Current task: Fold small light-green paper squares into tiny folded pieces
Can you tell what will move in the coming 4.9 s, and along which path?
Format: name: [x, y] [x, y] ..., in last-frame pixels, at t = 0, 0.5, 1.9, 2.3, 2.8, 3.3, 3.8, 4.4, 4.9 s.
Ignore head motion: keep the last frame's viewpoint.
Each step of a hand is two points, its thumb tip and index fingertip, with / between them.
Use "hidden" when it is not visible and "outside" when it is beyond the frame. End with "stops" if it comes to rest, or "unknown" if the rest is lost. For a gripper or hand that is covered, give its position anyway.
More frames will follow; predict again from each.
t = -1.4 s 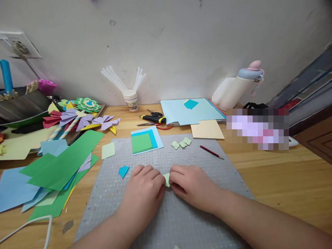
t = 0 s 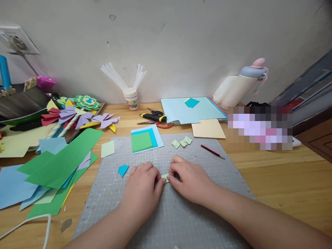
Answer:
light-green folded paper: [165, 178] [165, 179] [166, 178] [166, 178] [166, 179] [165, 180] [168, 177] [170, 187] [171, 188]
left hand: [162, 178]/[159, 185] [159, 177]/[159, 180] [147, 178]/[163, 182] [148, 179]/[163, 181] [146, 179]/[163, 181] [152, 175]/[163, 180] [168, 172]/[165, 181] [173, 180]/[170, 190] [173, 180]/[168, 188]
right hand: [172, 175]/[173, 179] [171, 174]/[173, 179] [169, 191]/[165, 189] [168, 204]/[162, 200] [176, 181]/[185, 198] [170, 182]/[171, 181] [170, 174]/[176, 183] [171, 176]/[176, 185] [170, 178]/[178, 188]

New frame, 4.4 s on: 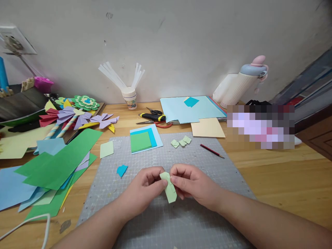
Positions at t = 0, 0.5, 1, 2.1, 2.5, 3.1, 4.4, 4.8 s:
light-green folded paper: [169, 187] [169, 189] [171, 194] [168, 180] [170, 180] [168, 187] [172, 187] [172, 184]
left hand: [172, 181]/[169, 190] [172, 180]/[167, 188] [171, 180]/[165, 189] [165, 175]/[160, 183] [166, 176]/[167, 181] [167, 178]/[163, 186] [171, 181]/[166, 189] [169, 179]/[164, 186]
right hand: [170, 177]/[175, 186] [169, 178]/[177, 189] [169, 183]/[177, 190] [173, 176]/[177, 182] [172, 176]/[176, 182] [171, 184]/[176, 191] [171, 184]/[178, 190] [173, 177]/[176, 187]

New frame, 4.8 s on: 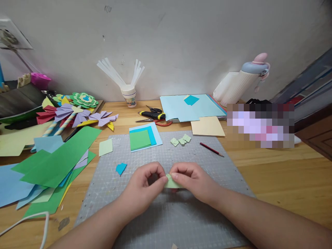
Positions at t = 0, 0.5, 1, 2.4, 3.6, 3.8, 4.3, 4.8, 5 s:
light-green folded paper: [171, 182] [168, 177] [171, 175] [170, 180] [170, 183] [173, 187] [171, 185] [174, 180] [174, 177]
left hand: [168, 177]/[162, 184] [165, 171]/[163, 177] [169, 175]/[169, 176] [170, 175]/[168, 180] [171, 177]/[166, 183] [172, 181]/[168, 186] [172, 179]/[167, 184] [171, 175]/[168, 179] [171, 173]/[167, 180]

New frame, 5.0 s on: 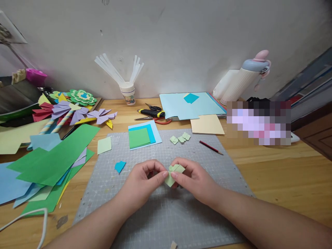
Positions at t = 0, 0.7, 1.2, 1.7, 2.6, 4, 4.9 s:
left hand: [170, 171]/[166, 178] [170, 174]/[170, 178] [172, 177]/[170, 180] [173, 178]/[170, 182] [169, 178]/[165, 184] [169, 178]/[164, 181] [172, 179]/[169, 181]
right hand: [171, 172]/[175, 179] [172, 173]/[180, 180] [173, 176]/[183, 182] [173, 179]/[184, 184] [169, 180]/[177, 188] stops

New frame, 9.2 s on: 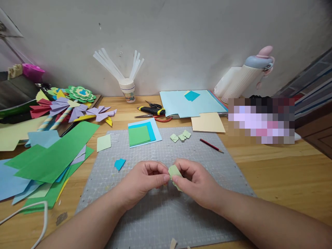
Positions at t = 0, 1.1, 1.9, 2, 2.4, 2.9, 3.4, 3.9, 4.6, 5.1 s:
light-green folded paper: [175, 176] [175, 177] [175, 182] [175, 182] [174, 182] [172, 184] [175, 179] [173, 178] [174, 180] [172, 183]
left hand: [171, 178]/[169, 181] [172, 178]/[167, 181] [172, 178]/[167, 181] [172, 177]/[167, 180] [170, 178]/[165, 180] [166, 183]/[163, 186] [170, 173]/[168, 177] [171, 171]/[168, 175] [171, 174]/[168, 179] [173, 176]/[163, 181]
right hand: [172, 176]/[183, 183] [172, 179]/[182, 184] [171, 177]/[179, 186] [171, 177]/[178, 185] [171, 178]/[177, 187] [172, 185]/[179, 192] [170, 173]/[176, 182] [171, 173]/[175, 183] [171, 175]/[177, 185] [169, 179]/[178, 189]

